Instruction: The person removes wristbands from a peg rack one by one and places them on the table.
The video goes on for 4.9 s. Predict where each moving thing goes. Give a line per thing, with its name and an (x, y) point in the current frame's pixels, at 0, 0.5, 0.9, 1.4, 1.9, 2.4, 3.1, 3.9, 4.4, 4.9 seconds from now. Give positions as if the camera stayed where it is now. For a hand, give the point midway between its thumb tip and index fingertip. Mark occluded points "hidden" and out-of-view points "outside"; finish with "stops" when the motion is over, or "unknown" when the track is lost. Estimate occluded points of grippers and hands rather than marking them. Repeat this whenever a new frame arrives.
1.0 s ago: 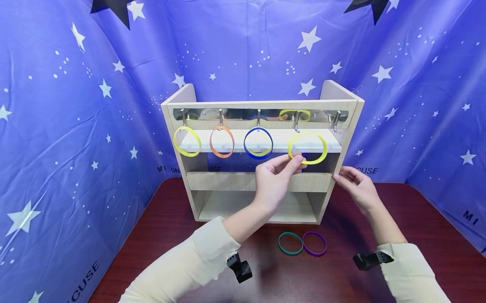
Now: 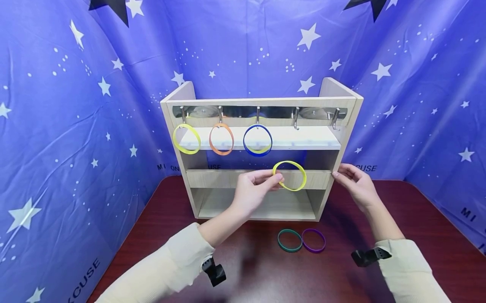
yellow wristband: (289, 176) (280, 183) (272, 188) (268, 194) (266, 200) (264, 210) (261, 224) (264, 235) stops
left hand: (285, 175) (276, 181) (268, 188) (263, 194) (262, 200) (261, 208) (257, 223) (262, 235) stops

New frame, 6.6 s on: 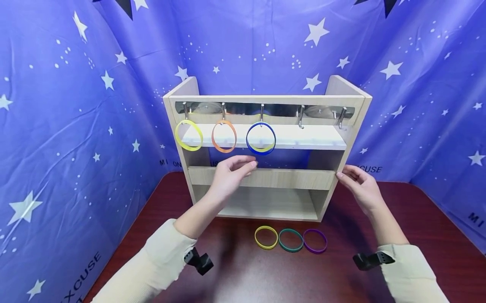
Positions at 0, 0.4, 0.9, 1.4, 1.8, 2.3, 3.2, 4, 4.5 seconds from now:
blue wristband: (260, 138) (260, 139) (259, 140) (259, 140) (257, 138) (261, 136) (261, 154) (253, 183) (250, 194)
left hand: (259, 163) (260, 155) (257, 153) (256, 154) (252, 148) (252, 137) (250, 153) (243, 179) (241, 192)

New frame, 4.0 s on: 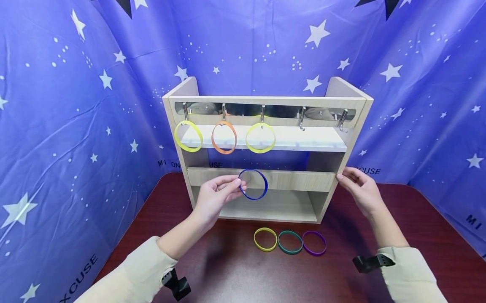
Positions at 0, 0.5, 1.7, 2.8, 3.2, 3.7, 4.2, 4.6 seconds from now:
blue wristband: (253, 184) (250, 196) (244, 212) (243, 233) (244, 235) stops
left hand: (243, 181) (241, 193) (238, 211) (236, 232) (238, 236) (237, 235) stops

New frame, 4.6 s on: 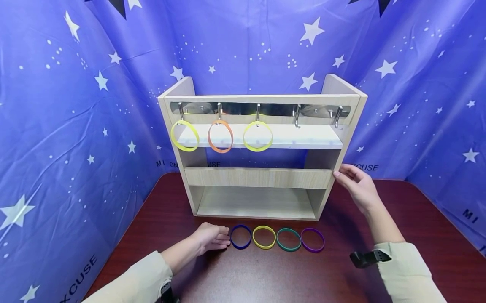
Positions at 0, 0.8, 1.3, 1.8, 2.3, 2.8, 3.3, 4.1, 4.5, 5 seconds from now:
yellow wristband: (257, 136) (257, 136) (257, 136) (257, 136) (257, 136) (258, 136) (261, 136) (263, 133) (260, 130) (263, 145)
left hand: (232, 233) (234, 206) (236, 189) (244, 171) (249, 157) (254, 152) (260, 148) (255, 137) (252, 134) (252, 146)

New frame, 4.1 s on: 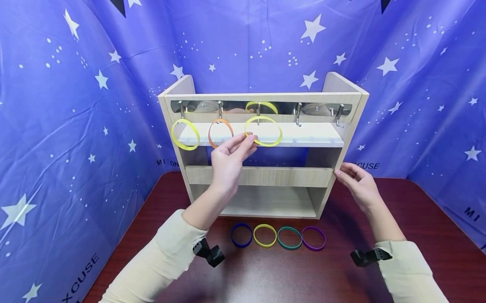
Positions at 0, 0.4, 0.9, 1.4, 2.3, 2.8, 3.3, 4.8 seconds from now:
yellow wristband: (264, 131) (261, 129) (264, 144) (257, 156) (251, 161) (249, 166) (249, 173) (248, 200)
left hand: (256, 135) (253, 133) (253, 145) (246, 155) (241, 158) (239, 162) (240, 167) (241, 196)

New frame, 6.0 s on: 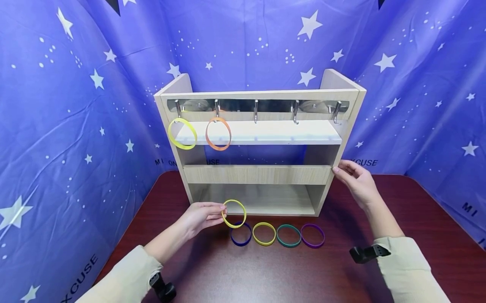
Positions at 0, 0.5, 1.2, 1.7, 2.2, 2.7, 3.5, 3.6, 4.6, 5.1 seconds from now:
yellow wristband: (234, 214) (230, 219) (226, 227) (222, 230) (220, 230) stops
left hand: (228, 209) (223, 215) (220, 223) (217, 227) (214, 230) (215, 231) (211, 228) (210, 227) (204, 194) (203, 181)

